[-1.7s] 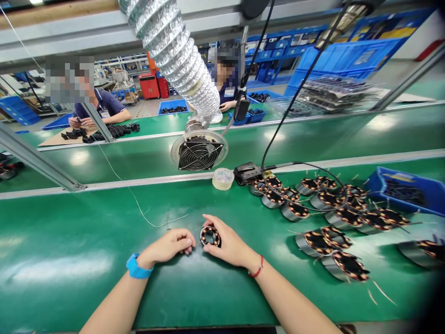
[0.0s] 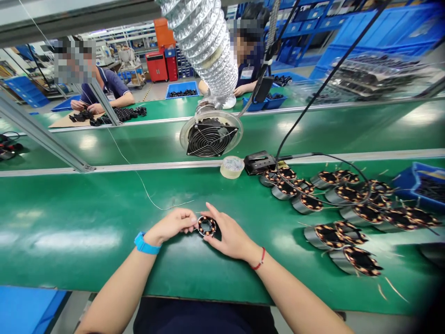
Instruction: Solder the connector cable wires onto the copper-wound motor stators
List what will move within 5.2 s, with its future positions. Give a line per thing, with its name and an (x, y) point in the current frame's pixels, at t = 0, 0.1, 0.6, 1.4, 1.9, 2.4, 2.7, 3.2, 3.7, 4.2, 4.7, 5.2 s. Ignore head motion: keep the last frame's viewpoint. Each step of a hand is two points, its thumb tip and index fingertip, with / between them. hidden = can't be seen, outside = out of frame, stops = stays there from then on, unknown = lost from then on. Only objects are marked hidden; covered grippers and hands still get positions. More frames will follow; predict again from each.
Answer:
copper-wound motor stator: (207, 226) (207, 226) (214, 220) (228, 190) stops
copper-wound motor stator: (323, 237) (323, 237) (323, 237) (323, 237) (279, 234) (206, 232) (207, 231) (205, 232) (209, 228) (215, 220) (216, 224) (251, 195)
left hand: (200, 219)/(195, 227) (203, 217)/(199, 226) (207, 224)/(207, 230) (204, 228)/(207, 231) (205, 227)/(208, 228) (195, 217)/(191, 224) (190, 224)/(187, 228) (202, 217)/(199, 225) (200, 225)/(195, 234) (203, 235)/(201, 237) (203, 227)/(206, 232) (201, 228)/(201, 229)
right hand: (206, 237)/(206, 204) (207, 236)/(206, 203) (212, 229)/(210, 202) (277, 207)/(292, 190) (271, 231)/(274, 217) (204, 243)/(200, 216) (205, 242)/(203, 213) (203, 243)/(203, 214) (206, 238)/(208, 210) (211, 229)/(221, 200) (214, 231)/(217, 203) (249, 200)/(253, 186)

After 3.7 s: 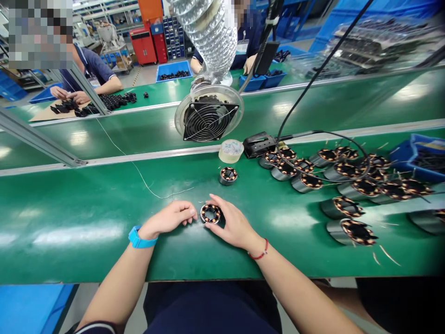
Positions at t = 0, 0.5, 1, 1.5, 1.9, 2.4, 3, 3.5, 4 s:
copper-wound motor stator: (211, 214) (217, 206) (218, 209) (252, 178) (245, 167) stops
copper-wound motor stator: (284, 172) (284, 172) (284, 172) (284, 172) (284, 171) (230, 215) (213, 224) (219, 217) (218, 217)
left hand: (201, 212)/(197, 221) (205, 221)/(203, 223) (205, 214)/(208, 218) (202, 215)/(203, 216) (204, 219)/(205, 219) (205, 211)/(205, 213) (208, 210)/(203, 219) (204, 218)/(200, 223) (207, 216)/(204, 223)
right hand: (208, 224)/(209, 196) (213, 215)/(221, 186) (216, 216)/(217, 189) (250, 183)/(253, 169) (276, 179)/(282, 166) (231, 223)/(227, 223) (211, 234)/(208, 213) (215, 224)/(218, 205) (214, 226)/(216, 206)

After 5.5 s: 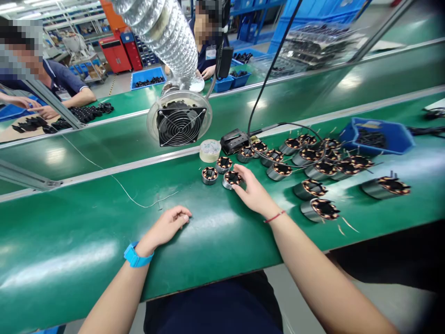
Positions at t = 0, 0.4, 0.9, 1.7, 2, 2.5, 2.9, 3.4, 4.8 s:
copper-wound motor stator: (279, 171) (281, 171) (252, 197) (214, 229) (207, 228) (206, 229) (206, 229) (207, 223) (216, 181)
left hand: (191, 217)/(192, 217) (191, 217)/(191, 217) (191, 217)/(191, 217) (193, 215)/(194, 221) (189, 220)/(185, 228) (200, 220)/(193, 226) (196, 223)/(190, 231) (197, 221)/(197, 228) (191, 217)/(191, 218)
right hand: (233, 186)/(234, 167) (268, 180)/(274, 168) (250, 195)/(252, 201) (210, 235)/(206, 212) (204, 240)/(201, 213) (203, 240)/(201, 213) (203, 240)/(201, 212) (203, 234)/(204, 207) (216, 190)/(215, 183)

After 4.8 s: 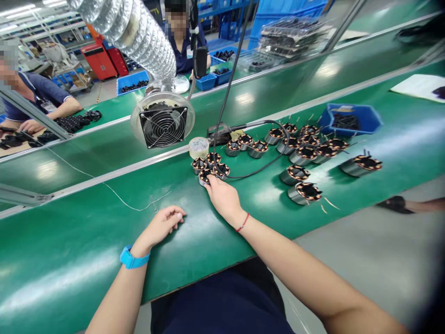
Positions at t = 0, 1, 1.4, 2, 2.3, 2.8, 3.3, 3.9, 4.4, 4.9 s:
copper-wound motor stator: (305, 193) (252, 207) (209, 220) (197, 218) (197, 217) (199, 213) (200, 212) (204, 207) (215, 190) (211, 186)
left hand: (185, 214)/(185, 215) (185, 215)/(186, 216) (187, 218)/(191, 217) (180, 213)/(180, 221) (180, 213)/(180, 220) (188, 214)/(187, 217) (192, 213)/(193, 222) (194, 217)/(197, 224) (184, 211)/(187, 213) (189, 215)/(190, 217)
right hand: (207, 185)/(206, 179) (252, 205)/(247, 191) (218, 232)/(203, 210) (195, 227)/(188, 209) (195, 228)/(188, 209) (196, 223)/(192, 202) (197, 221)/(192, 202) (200, 214)/(198, 195) (211, 198)/(218, 182) (222, 197)/(219, 182)

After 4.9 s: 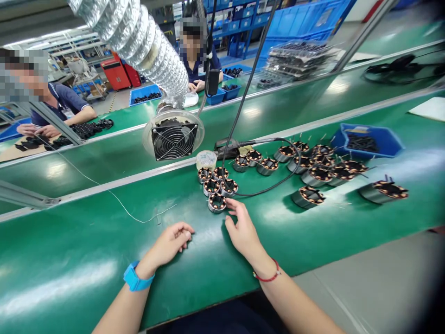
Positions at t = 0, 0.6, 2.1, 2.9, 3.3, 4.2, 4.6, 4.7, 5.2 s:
copper-wound motor stator: (308, 197) (305, 198) (212, 235) (210, 237) (209, 238) (243, 209) (237, 203) stops
left hand: (193, 233)/(194, 234) (194, 238)/(197, 240) (197, 240)/(197, 249) (200, 235)/(202, 243) (194, 225)/(191, 232) (191, 226)/(192, 226) stops
right hand: (228, 215)/(226, 199) (296, 200)/(308, 188) (207, 244)/(208, 221) (206, 247)/(205, 223) (206, 249)/(204, 224) (241, 218)/(243, 196) (246, 196)/(238, 192) (245, 195)/(238, 195) (245, 195)/(238, 196)

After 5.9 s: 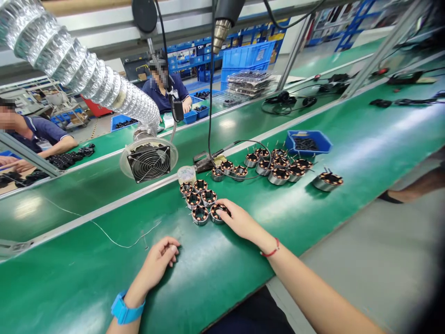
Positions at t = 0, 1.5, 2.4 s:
left hand: (179, 246)/(179, 247) (179, 245)/(180, 248) (149, 222)/(149, 221)
right hand: (221, 209)/(215, 204) (229, 221)/(219, 202) (223, 171)/(222, 178)

